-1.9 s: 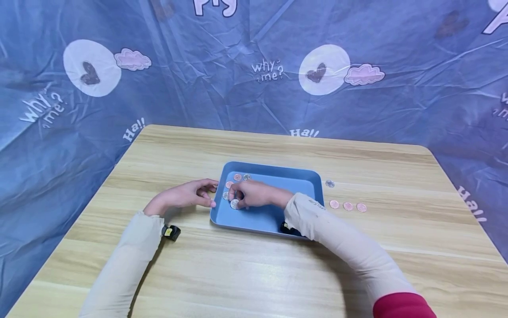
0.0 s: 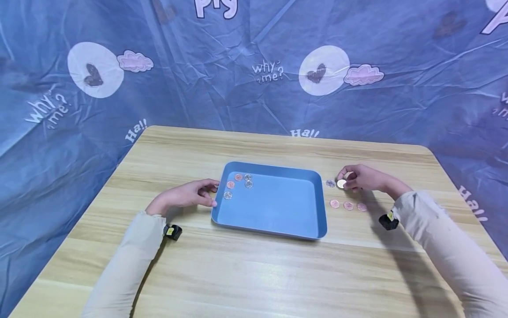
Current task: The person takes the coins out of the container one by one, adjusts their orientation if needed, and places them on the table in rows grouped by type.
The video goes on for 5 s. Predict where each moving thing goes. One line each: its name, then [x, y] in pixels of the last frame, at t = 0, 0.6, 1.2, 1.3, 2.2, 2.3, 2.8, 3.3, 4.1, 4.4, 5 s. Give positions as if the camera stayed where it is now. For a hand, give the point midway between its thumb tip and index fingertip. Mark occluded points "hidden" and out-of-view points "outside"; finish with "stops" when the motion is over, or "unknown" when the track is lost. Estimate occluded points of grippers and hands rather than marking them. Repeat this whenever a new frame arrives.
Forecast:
right hand: [348, 186] [348, 186] [349, 180] [348, 174] [283, 166] [273, 170] [237, 192] [232, 197] [232, 199] [234, 199] [235, 201]

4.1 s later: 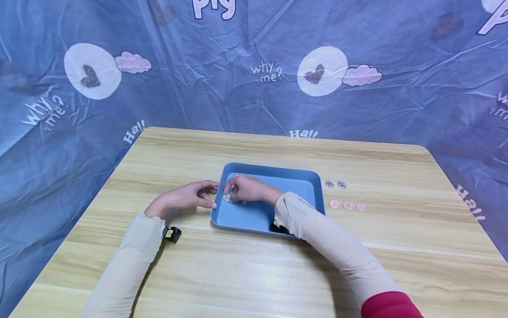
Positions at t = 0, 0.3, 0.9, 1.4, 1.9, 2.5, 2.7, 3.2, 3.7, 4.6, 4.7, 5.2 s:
silver coin: [227, 198] [229, 198] [230, 200] [232, 200] [231, 201] [232, 203] [232, 202] [236, 198] [266, 178] [335, 176] [341, 179] [355, 184]
right hand: [231, 200] [233, 200] [234, 202] [237, 204] [235, 203] [237, 205] [237, 204] [240, 197] [272, 177] [344, 177] [350, 179] [364, 185]

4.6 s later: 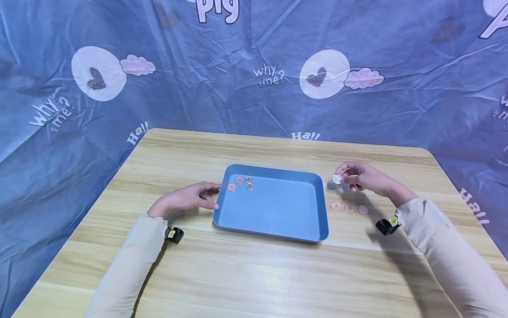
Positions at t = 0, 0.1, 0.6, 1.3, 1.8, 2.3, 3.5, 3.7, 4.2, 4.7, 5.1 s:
silver coin: [337, 178] [343, 181] [357, 186] stops
right hand: [346, 179] [352, 182] [366, 187] [365, 188] [363, 191] [360, 176] [260, 187] [256, 188] [253, 189] [257, 191] [258, 194]

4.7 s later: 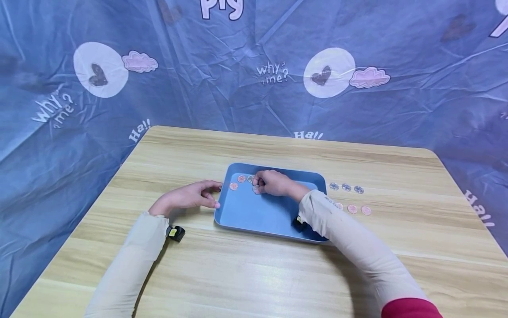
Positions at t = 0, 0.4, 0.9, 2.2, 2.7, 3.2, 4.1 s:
silver coin: [256, 189] [256, 191] [257, 191] [341, 178] [372, 188] stops
right hand: [259, 191] [260, 193] [261, 192] [347, 178] [379, 191] [379, 192] [381, 181]

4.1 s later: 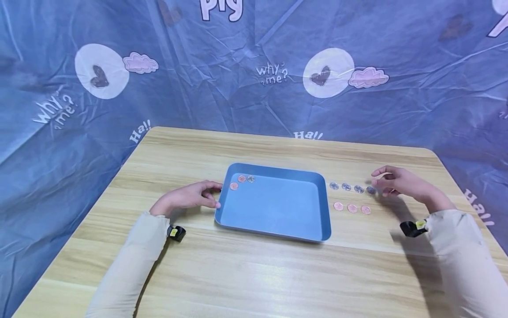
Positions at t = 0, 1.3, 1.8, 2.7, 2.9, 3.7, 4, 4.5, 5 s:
copper coin: [233, 186] [233, 186] [233, 186] [234, 187] [235, 188] [243, 185] [262, 177] [321, 175] [366, 191]
right hand: [380, 180] [256, 174] [241, 185] [238, 189] [239, 190] [247, 186] [268, 178] [327, 177] [375, 194]

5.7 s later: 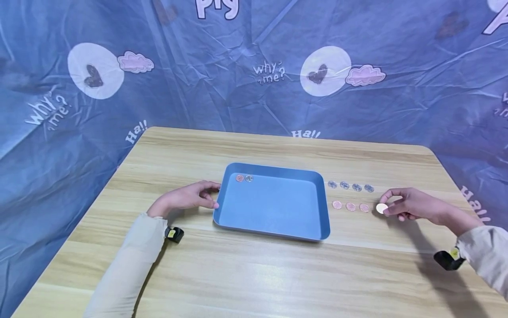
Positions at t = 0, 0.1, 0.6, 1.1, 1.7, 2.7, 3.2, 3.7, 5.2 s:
right hand: [391, 213] [391, 214] [387, 214] [386, 208] [346, 158] [249, 170] [241, 178] [241, 178] [244, 187]

